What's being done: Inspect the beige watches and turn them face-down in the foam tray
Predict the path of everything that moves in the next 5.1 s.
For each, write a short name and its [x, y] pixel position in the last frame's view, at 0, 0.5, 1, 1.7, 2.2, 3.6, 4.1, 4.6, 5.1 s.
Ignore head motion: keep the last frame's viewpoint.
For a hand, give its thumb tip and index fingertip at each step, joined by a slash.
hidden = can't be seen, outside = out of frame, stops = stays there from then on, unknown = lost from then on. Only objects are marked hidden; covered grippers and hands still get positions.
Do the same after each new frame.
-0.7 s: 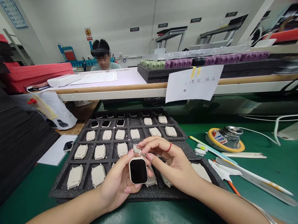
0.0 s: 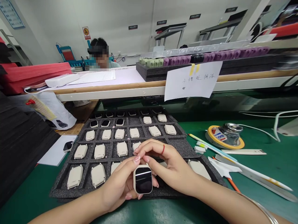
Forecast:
beige smartwatch: [143, 180] [139, 174] [139, 175] [138, 172] [137, 170] [138, 168] [140, 173] stops
left hand: [142, 155]/[151, 169] [138, 149]/[149, 165] [137, 150]/[149, 166] [135, 149]/[146, 162] [134, 149]/[145, 161] [135, 148]/[143, 161] [138, 151]/[143, 164] [138, 153]/[144, 166] [130, 145]/[142, 160]
right hand: [145, 155]/[139, 160] [147, 151]/[141, 155] [147, 151]/[141, 154] [149, 150]/[145, 151] [158, 157]/[149, 158] [141, 189]/[135, 166] [136, 194]/[134, 157] [137, 197]/[133, 158] [137, 194]/[134, 157]

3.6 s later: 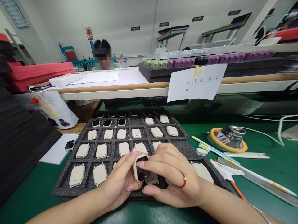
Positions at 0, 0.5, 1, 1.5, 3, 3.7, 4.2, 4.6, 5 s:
beige smartwatch: [142, 168] [144, 173] [144, 174] [145, 172] [139, 165] stops
left hand: [138, 148]/[146, 162] [142, 152]/[147, 164] [141, 153]/[147, 166] [134, 145]/[145, 161] [132, 145]/[145, 156] stops
right hand: [146, 189]/[139, 166] [140, 194]/[137, 157] [140, 197]/[137, 158] [141, 194]/[138, 157] [139, 178]/[134, 150] [139, 178]/[133, 150] [139, 177]/[133, 149] [139, 179]/[133, 150] [138, 180]/[133, 151]

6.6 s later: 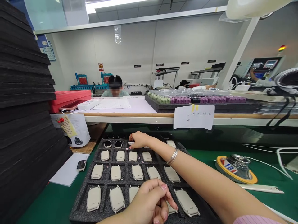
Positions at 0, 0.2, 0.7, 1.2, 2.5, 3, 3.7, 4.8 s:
beige smartwatch: [131, 144] [130, 143] hidden hidden [173, 184] [169, 188] [171, 189] [174, 189]
beige smartwatch: [118, 144] [118, 144] [117, 141] hidden [165, 184] [161, 185] [164, 189] [166, 189]
beige smartwatch: [108, 144] [108, 144] [108, 144] [105, 143] [158, 183] [155, 185] [157, 190] [159, 189]
left hand: [171, 180]/[167, 194] [172, 180]/[168, 193] [172, 182]/[168, 195] [167, 182]/[165, 193] [160, 169]/[169, 174] [174, 184]/[166, 177] [182, 195]/[170, 182] [184, 216]/[163, 162]
right hand: [129, 144]/[129, 141] [127, 142]/[127, 139] [114, 143]/[114, 139] [103, 145]/[103, 142] [159, 200]/[153, 164] [158, 197]/[152, 159] [160, 204]/[155, 160] [162, 207]/[155, 152]

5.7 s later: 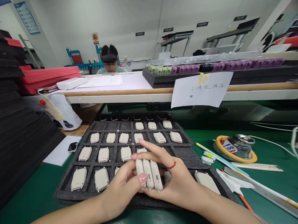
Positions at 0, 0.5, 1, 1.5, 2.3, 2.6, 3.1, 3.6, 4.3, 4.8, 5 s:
beige smartwatch: [156, 175] [152, 176] [154, 178] [157, 177] [142, 168] [137, 169] [137, 172] [136, 172] [136, 170] [141, 172] [140, 171]
beige smartwatch: [148, 174] [144, 175] [146, 178] [149, 177] [133, 172] [127, 171] stops
beige smartwatch: [140, 172] [137, 175] [138, 180] [140, 180] [127, 175] [122, 173] [122, 174] [122, 174] [123, 174] stops
left hand: [146, 172]/[152, 167] [160, 187]/[152, 169] [162, 191]/[156, 166] [160, 193]/[155, 159] [137, 154]/[146, 162] [130, 148]/[145, 161] [130, 151]/[143, 163] [131, 151]/[145, 163] [133, 151]/[141, 163] [133, 150]/[141, 166] [133, 151]/[139, 161]
right hand: [140, 188]/[140, 139] [139, 186]/[136, 148] [161, 148]/[143, 136] [137, 194]/[137, 141] [147, 162]/[152, 166] [147, 169]/[150, 150] [138, 191]/[134, 158] [142, 179]/[141, 149] [145, 185]/[135, 183] [139, 192]/[136, 158] [140, 189]/[137, 156]

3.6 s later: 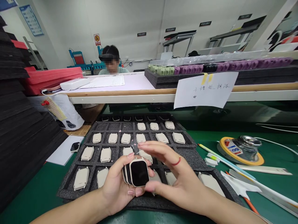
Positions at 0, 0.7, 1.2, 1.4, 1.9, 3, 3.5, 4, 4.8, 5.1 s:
beige smartwatch: [139, 173] [139, 171] [144, 173] [143, 172] [152, 154] hidden hidden hidden hidden hidden
beige smartwatch: [129, 174] [130, 174] [132, 172] [130, 174] [130, 165] [141, 170] [142, 172] stops
beige smartwatch: [124, 175] [125, 175] [127, 176] [126, 177] [124, 171] [131, 175] [130, 176] stops
left hand: [134, 151]/[147, 164] [136, 151]/[144, 164] [136, 151]/[144, 166] [136, 151]/[142, 162] [135, 152]/[135, 156] [137, 149]/[145, 166] [135, 150]/[153, 166] stops
right hand: [145, 180]/[144, 150] [148, 186]/[138, 183] [142, 193]/[139, 159] [143, 190]/[140, 157] [151, 162]/[148, 144] [144, 179]/[147, 176] [160, 142]/[160, 145] [152, 148]/[148, 148] [140, 192]/[135, 161] [141, 192]/[135, 161]

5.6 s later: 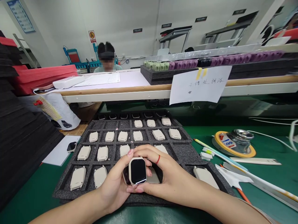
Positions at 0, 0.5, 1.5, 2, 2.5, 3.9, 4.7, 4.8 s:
beige smartwatch: [126, 175] [126, 175] [127, 175] [127, 175] [127, 175] [127, 174] [133, 179] [131, 178]
right hand: [137, 187]/[130, 159] [136, 188]/[129, 160] [136, 188]/[130, 160] [136, 187]/[130, 160] [135, 188]/[129, 160] [152, 184]/[138, 182] [136, 195]/[133, 160] [137, 193]/[136, 159]

